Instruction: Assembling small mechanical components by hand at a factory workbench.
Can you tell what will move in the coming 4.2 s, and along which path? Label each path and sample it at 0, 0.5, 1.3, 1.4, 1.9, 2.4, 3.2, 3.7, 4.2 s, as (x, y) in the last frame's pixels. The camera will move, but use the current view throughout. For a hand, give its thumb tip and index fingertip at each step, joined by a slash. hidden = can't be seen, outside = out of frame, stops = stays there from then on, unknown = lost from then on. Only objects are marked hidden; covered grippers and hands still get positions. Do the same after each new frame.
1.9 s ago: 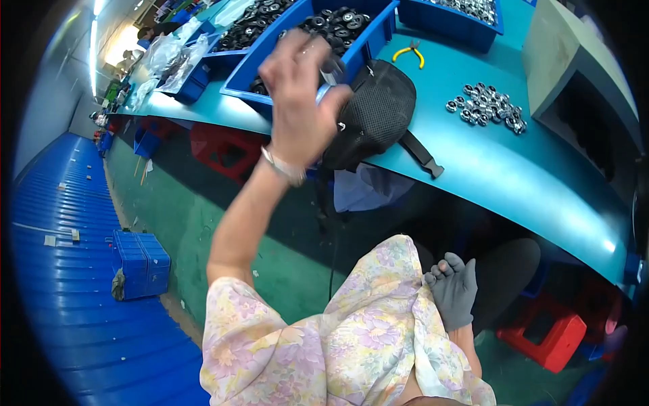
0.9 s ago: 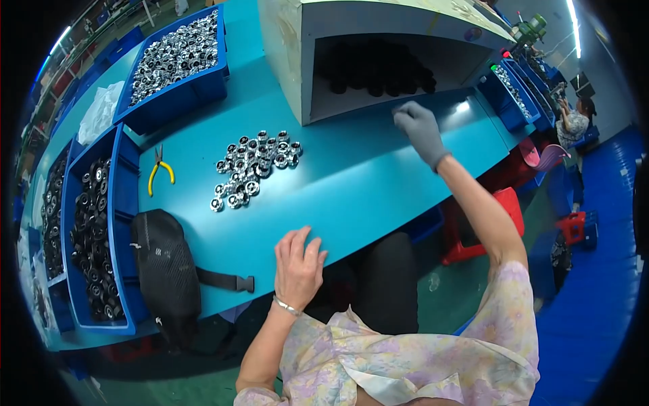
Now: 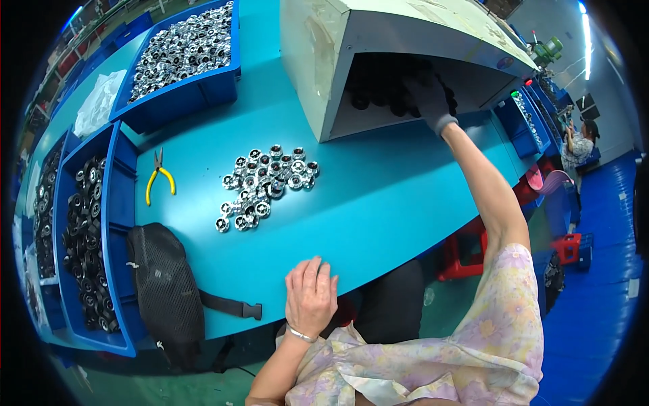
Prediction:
black rubber tire: hidden (360, 288) (272, 344) (267, 347) (265, 334) (310, 335) (360, 331) (372, 342) (372, 346)
chrome wheel hub: (251, 220) (251, 220) (251, 220) (252, 214) (276, 242) (344, 299) (388, 328) (383, 346) (384, 349)
left hand: (333, 280)/(329, 266) (371, 303)/(356, 270) (259, 342)/(284, 335) (253, 343)/(280, 339) (249, 333)/(271, 319) (309, 341)/(314, 314) (367, 334)/(357, 318) (374, 344)/(377, 327) (374, 348)/(380, 334)
right hand: (413, 79)/(411, 75) (356, 304)/(347, 293) (262, 228)/(257, 205) (261, 222)/(255, 201) (279, 245)/(275, 229) (347, 299)/(347, 286) (384, 328)/(385, 315) (379, 346)/(387, 339) (380, 348)/(384, 339)

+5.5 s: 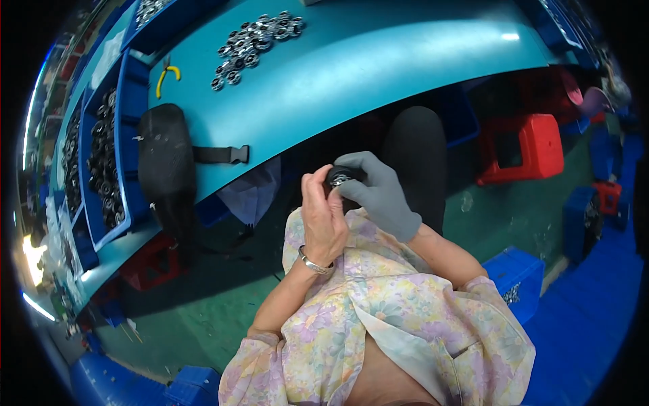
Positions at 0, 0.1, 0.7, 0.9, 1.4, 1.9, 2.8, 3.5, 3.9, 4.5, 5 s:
black rubber tire: (343, 178) (340, 174) (340, 177) (338, 184) (341, 207) (348, 211) (345, 232) (353, 216) (353, 215) (351, 206) (347, 207)
chrome wheel hub: (340, 181) (338, 176) hidden hidden hidden hidden (343, 235) (350, 216) (352, 218) (350, 208) (347, 207)
left hand: (336, 190)/(330, 169) (334, 182)/(329, 167) (333, 184)/(333, 169) (334, 187)/(332, 177) (339, 208)/(336, 200) (342, 215)/(341, 202) (339, 237)/(338, 223) (343, 218)/(342, 210) (345, 216)/(342, 208) (345, 211)/(343, 203) (343, 211)/(344, 208)
right hand: (341, 186)/(339, 165) (339, 178)/(338, 164) (342, 176)/(340, 169) (341, 180)/(338, 174) (346, 199)/(346, 197) (351, 212)/(345, 205) (352, 234)/(348, 225) (359, 220)/(356, 207) (357, 214)/(352, 203) (355, 210)/(350, 199) (356, 225)/(349, 192)

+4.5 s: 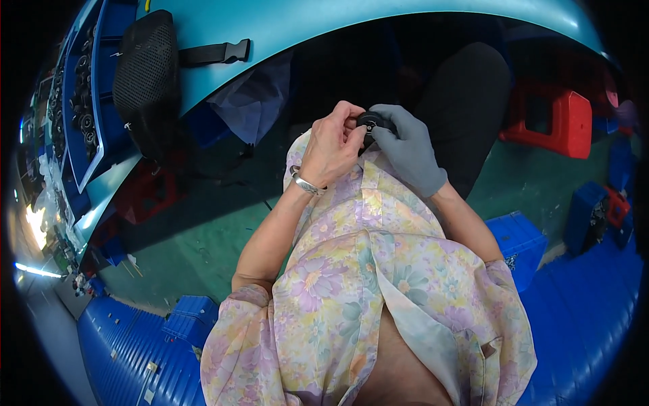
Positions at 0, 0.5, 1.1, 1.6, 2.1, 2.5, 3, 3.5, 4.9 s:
black rubber tire: (372, 125) (368, 124) (365, 136) (380, 144) (374, 148) (369, 149) (366, 149) (354, 147) hidden
chrome wheel hub: (370, 127) (368, 124) (365, 136) (380, 144) (375, 148) (369, 149) (367, 149) (354, 147) hidden
left hand: (364, 129)/(363, 119) (362, 129)/(363, 126) (361, 137)/(368, 127) (383, 163)/(375, 119) (384, 161)/(370, 129) (380, 169)/(366, 132) (384, 176)/(369, 132) (371, 171)/(358, 134) (375, 174)/(384, 157)
right hand: (377, 130)/(372, 116) (377, 147)/(372, 106) (363, 159)/(362, 119) (399, 122)/(365, 134) (390, 138)/(374, 142) (380, 148)/(377, 143) (364, 162)/(364, 146) (390, 112)/(366, 130) (352, 106)/(349, 112)

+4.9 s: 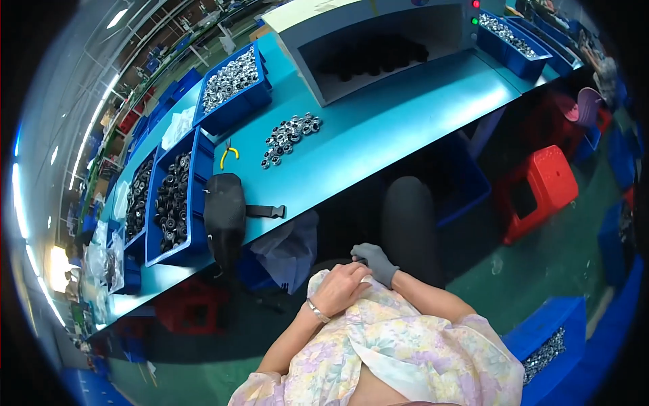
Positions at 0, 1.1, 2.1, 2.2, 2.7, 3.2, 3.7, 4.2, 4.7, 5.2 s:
black rubber tire: hidden hidden hidden hidden (355, 82) (350, 158) (364, 169) (337, 183) (333, 184) (321, 171)
black rubber tire: hidden hidden hidden hidden hidden hidden hidden (353, 119) (347, 106) (342, 94)
left hand: (366, 287)/(370, 273) (332, 194)/(324, 180) (336, 196)/(328, 180) (335, 195)/(327, 180) (328, 185)/(321, 173) (336, 160)/(349, 160) (368, 190)/(347, 166) (352, 187)/(338, 176) (345, 188)/(331, 178) (334, 175)/(317, 163)
right hand: (355, 251)/(354, 255) (345, 48)/(344, 43) (345, 33)/(345, 24) (347, 31)/(347, 23) (359, 83)/(354, 77) (359, 176)/(349, 147) (371, 172)/(360, 163) (366, 143)/(367, 125) (357, 101)/(357, 100) (342, 84)/(340, 80)

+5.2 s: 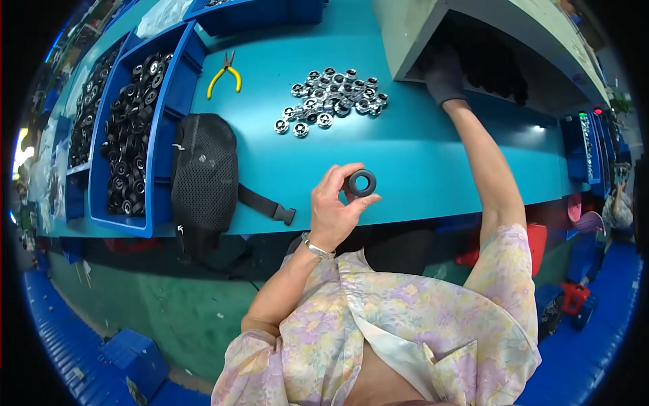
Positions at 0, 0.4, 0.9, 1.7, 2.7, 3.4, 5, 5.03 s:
black rubber tire: (361, 183) (355, 189) (344, 201) (380, 216) (389, 233) (395, 236) (362, 159) (363, 159)
black rubber tire: (431, 84) (430, 67) stops
chrome wheel hub: (374, 110) (374, 110) (378, 114) (394, 220) (400, 242) (399, 247) hidden hidden
left hand: (376, 198)/(361, 170) (373, 203)/(357, 177) (360, 214)/(347, 187) (383, 232)/(386, 196) (393, 246)/(398, 217) (391, 251)/(391, 224) (356, 168)/(352, 148) (356, 168)/(352, 148)
right hand: (425, 57)/(423, 48) (423, 106)/(424, 96) (378, 120)/(382, 102) (389, 227)/(401, 207) (401, 234)/(401, 223) (395, 248)/(402, 219) (364, 164)/(365, 155) (364, 164)/(364, 155)

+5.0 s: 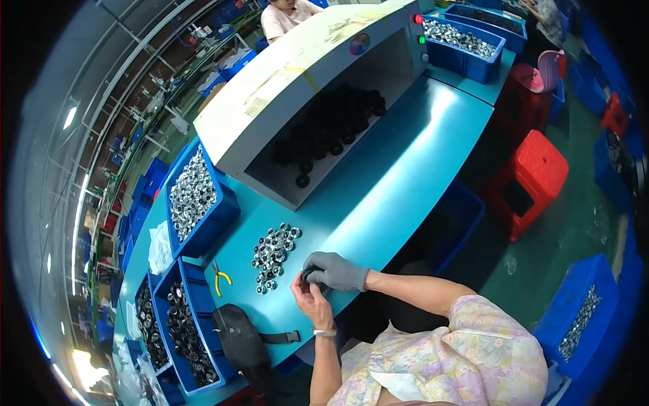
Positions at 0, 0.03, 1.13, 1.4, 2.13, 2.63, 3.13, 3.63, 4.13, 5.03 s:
chrome wheel hub: hidden hidden (303, 281) (306, 279) (312, 276) (323, 275) hidden hidden hidden (322, 277)
left hand: (315, 282)/(303, 273) (314, 282)/(303, 273) (307, 282)/(300, 276) (307, 282)/(299, 276) (315, 279)/(307, 274) (326, 279)/(317, 271) (325, 278)/(318, 272) (325, 278)/(319, 273) (321, 281)/(318, 276) (318, 278)/(316, 271)
right hand: (310, 278)/(309, 272) (311, 278)/(309, 272) (308, 281)/(304, 273) (309, 281)/(303, 273) (482, 257)/(476, 188) (330, 275)/(326, 266) (327, 275)/(323, 267) (328, 275)/(325, 269) (326, 277)/(324, 273) (328, 278)/(324, 266)

